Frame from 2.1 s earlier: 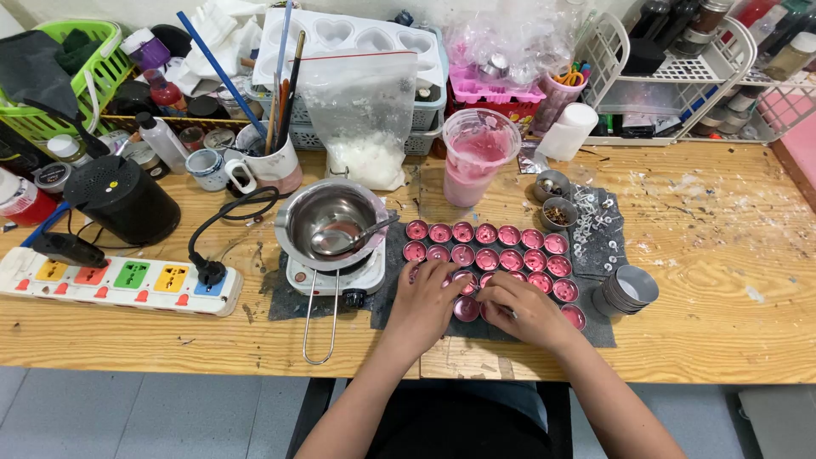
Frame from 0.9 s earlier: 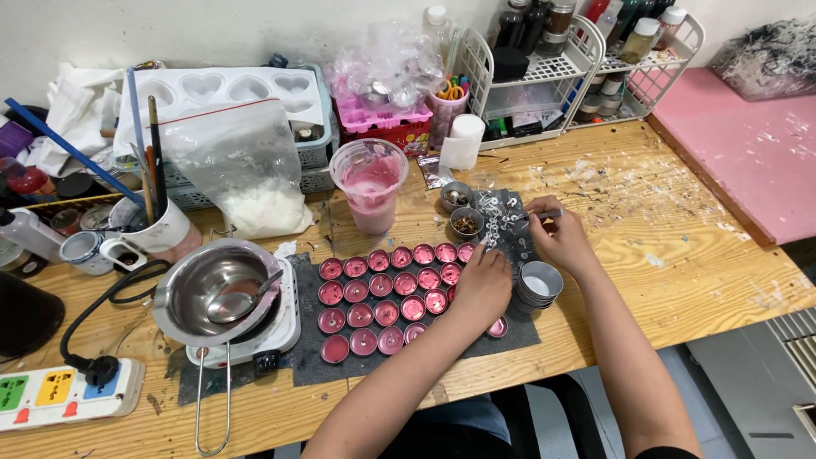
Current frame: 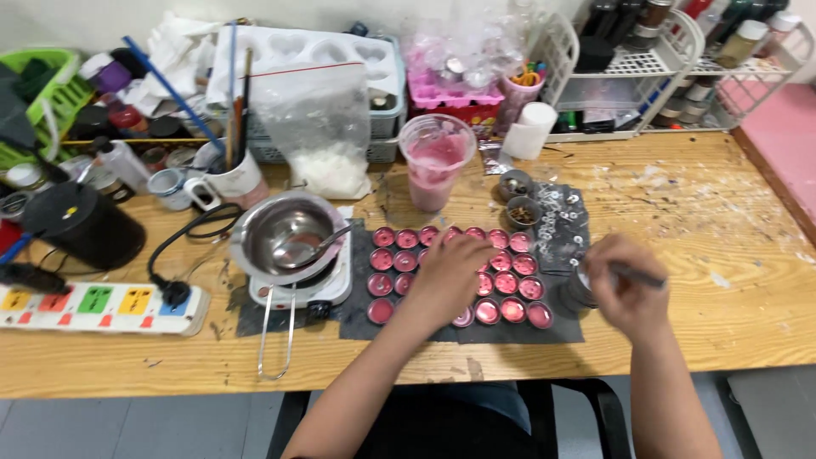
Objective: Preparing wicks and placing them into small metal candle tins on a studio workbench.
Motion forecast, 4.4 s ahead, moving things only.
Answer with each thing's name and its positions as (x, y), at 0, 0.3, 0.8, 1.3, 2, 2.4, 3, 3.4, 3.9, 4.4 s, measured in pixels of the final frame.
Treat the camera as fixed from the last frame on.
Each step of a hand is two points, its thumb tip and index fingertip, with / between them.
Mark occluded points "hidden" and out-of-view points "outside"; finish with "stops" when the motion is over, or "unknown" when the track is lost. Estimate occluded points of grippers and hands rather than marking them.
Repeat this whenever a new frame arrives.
metal tweezers: (625, 270) (485, 321) (419, 338) (412, 335) (448, 330) (636, 228) (622, 223) (608, 211) (625, 206) (645, 233)
small wick with metal base: hidden (434, 303) (378, 314) stops
left hand: (476, 278)/(494, 250) (385, 313)/(400, 281) (370, 339)/(376, 296) (371, 347)/(378, 301) (370, 350)/(378, 304) (434, 295)/(441, 261) (541, 283)/(547, 262) (548, 272)/(549, 268) (547, 275)/(547, 272) (506, 244)/(529, 225)
right hand: (591, 263)/(595, 263) (473, 325)/(468, 317) (409, 337)/(400, 328) (400, 336)/(391, 328) (434, 330)/(428, 318) (626, 222)/(635, 222) (616, 222)/(618, 218) (598, 211)/(603, 204) (619, 201)/(622, 197) (628, 224)/(634, 222)

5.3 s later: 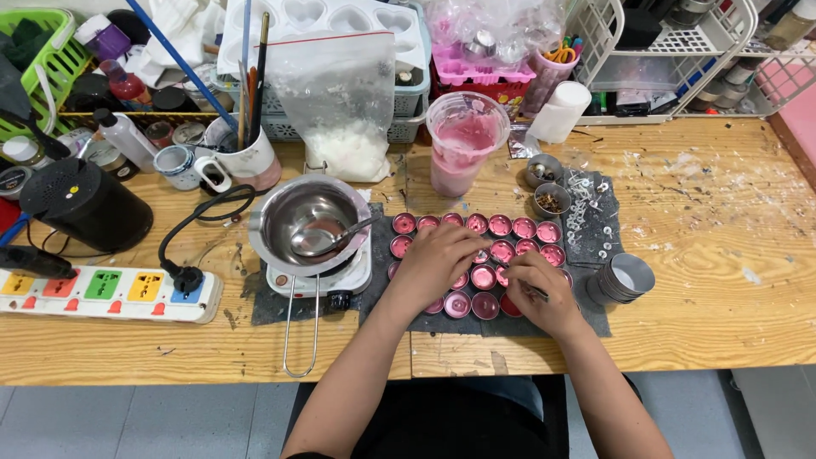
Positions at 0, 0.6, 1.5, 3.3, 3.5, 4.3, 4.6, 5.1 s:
metal tweezers: (523, 283) (518, 279) (519, 273) (511, 265) stops
left hand: (473, 261)/(489, 242) (484, 249)/(486, 241) stops
right hand: (508, 276)/(508, 271) (504, 274)/(503, 267) (507, 271)/(505, 264) (503, 273)/(505, 260) stops

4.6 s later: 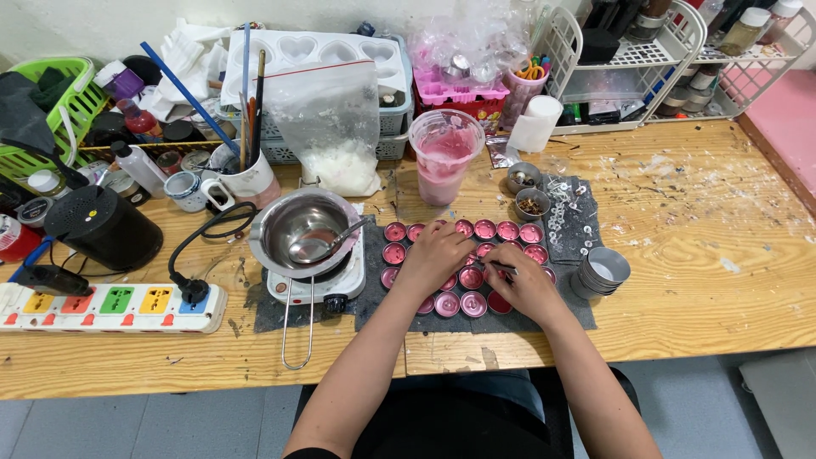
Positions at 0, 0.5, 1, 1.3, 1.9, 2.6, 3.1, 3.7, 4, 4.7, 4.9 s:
left hand: (468, 257)/(469, 251) (467, 258)/(471, 248) (470, 254)/(471, 246) (469, 255)/(471, 246) (468, 257)/(471, 249) (468, 258)/(471, 252) (467, 256)/(470, 248) (450, 262)/(467, 253) stops

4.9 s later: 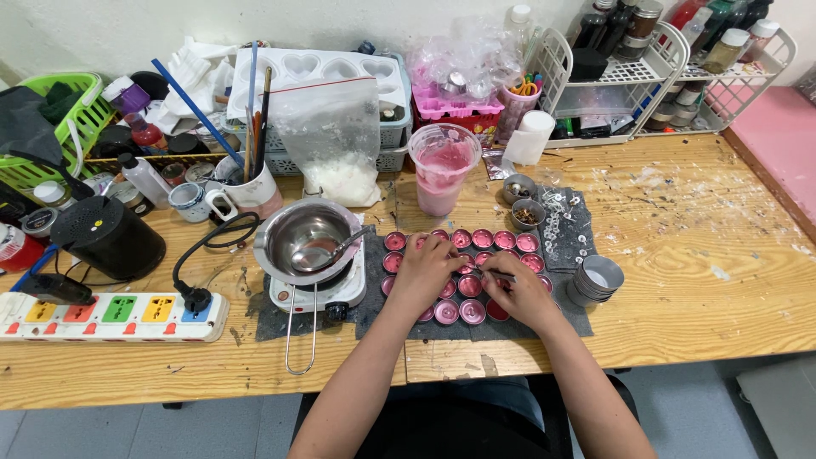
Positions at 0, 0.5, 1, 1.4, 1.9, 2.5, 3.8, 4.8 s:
metal tweezers: (492, 272) (523, 266) (527, 268) (516, 276) (541, 276) (584, 285) (620, 218) (638, 219)
left hand: (450, 272)/(463, 262) (447, 271)/(463, 259) (492, 276)/(496, 254) (497, 270)/(505, 260) (511, 276)/(514, 267) (480, 252)/(483, 250) (532, 281)/(533, 261) (553, 278)/(551, 283)
right hand: (485, 280)/(485, 267) (514, 264)/(518, 258) (519, 273)/(526, 265) (513, 282)/(517, 270) (547, 286)/(542, 275) (580, 286)/(581, 275) (610, 215)/(613, 212) (630, 214)/(630, 211)

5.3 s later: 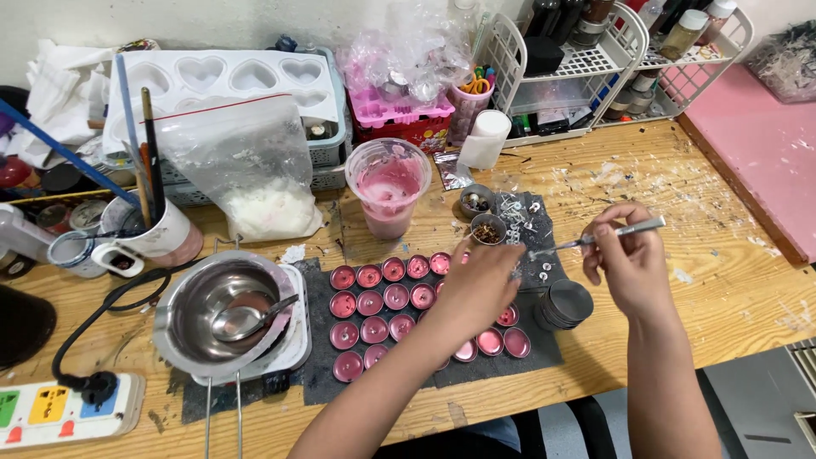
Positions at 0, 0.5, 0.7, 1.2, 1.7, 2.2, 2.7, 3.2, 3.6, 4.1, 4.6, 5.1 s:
metal tweezers: (604, 236) (535, 276) (510, 306) (505, 308) (498, 312) (490, 318) (506, 304) (512, 308) (524, 373) (507, 381) (503, 381) (512, 376)
small wick with metal base: hidden (446, 284) (437, 290) (434, 290) (436, 292) (433, 295) (460, 290) (463, 292) (464, 348) stops
left hand: (513, 287)/(520, 254) (438, 296)/(441, 287) (429, 300)/(433, 291) (427, 299)/(432, 288) (433, 303)/(435, 289) (433, 307)/(434, 289) (418, 295)/(425, 276) (453, 305)/(451, 287) (441, 338)/(455, 318) (448, 363)/(467, 346) (446, 363)/(464, 348) (456, 354)/(463, 341)
right hand: (599, 225)/(602, 221) (528, 267)/(535, 259) (499, 299)/(510, 291) (494, 304)/(506, 294) (484, 305)/(492, 297) (475, 311)/(485, 306) (493, 299)/(495, 293) (500, 304)/(502, 301) (507, 357)/(512, 357) (491, 373)/(493, 370) (488, 375)/(487, 370) (495, 366)/(499, 363)

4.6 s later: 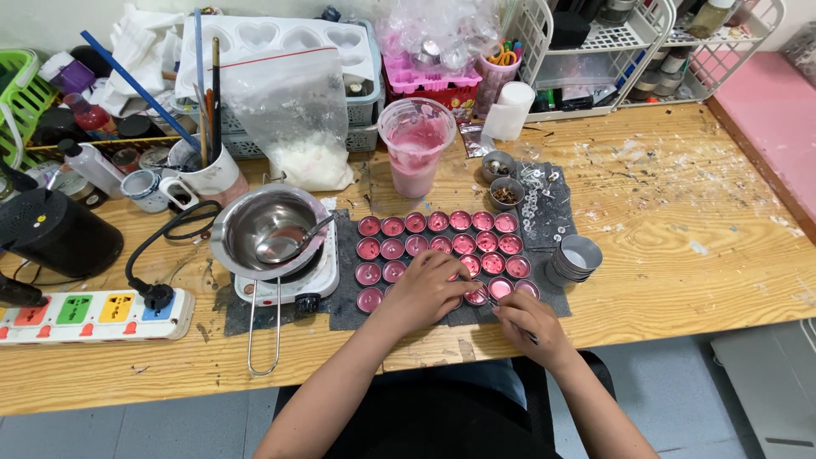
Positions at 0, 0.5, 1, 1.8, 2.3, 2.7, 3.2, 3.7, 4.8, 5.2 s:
metal tweezers: (513, 319) (521, 316) (539, 301) (524, 301) (520, 296) (520, 297) (612, 262) (619, 234) (501, 147) (606, 171)
stack of empty metal tins: (574, 260) (574, 260) (574, 260) (574, 260) (574, 260) (574, 260) (574, 260) (574, 260) (475, 177) (472, 177)
left hand: (460, 303)/(478, 289) (470, 295)/(477, 283) (480, 291)/(480, 285) (479, 290)/(477, 285) (479, 291)/(476, 286) (478, 292)/(475, 288) (478, 292)/(481, 282) (535, 298)/(539, 276) (481, 259)/(481, 241) (502, 252)/(502, 234)
right hand: (499, 316)/(498, 307) (506, 308)/(509, 302) (527, 296)/(534, 291) (509, 303)/(511, 296) (506, 297)/(508, 293) (506, 298)/(507, 292) (585, 255)/(596, 247) (599, 226)/(609, 226) (465, 195)/(491, 162) (603, 158)/(579, 150)

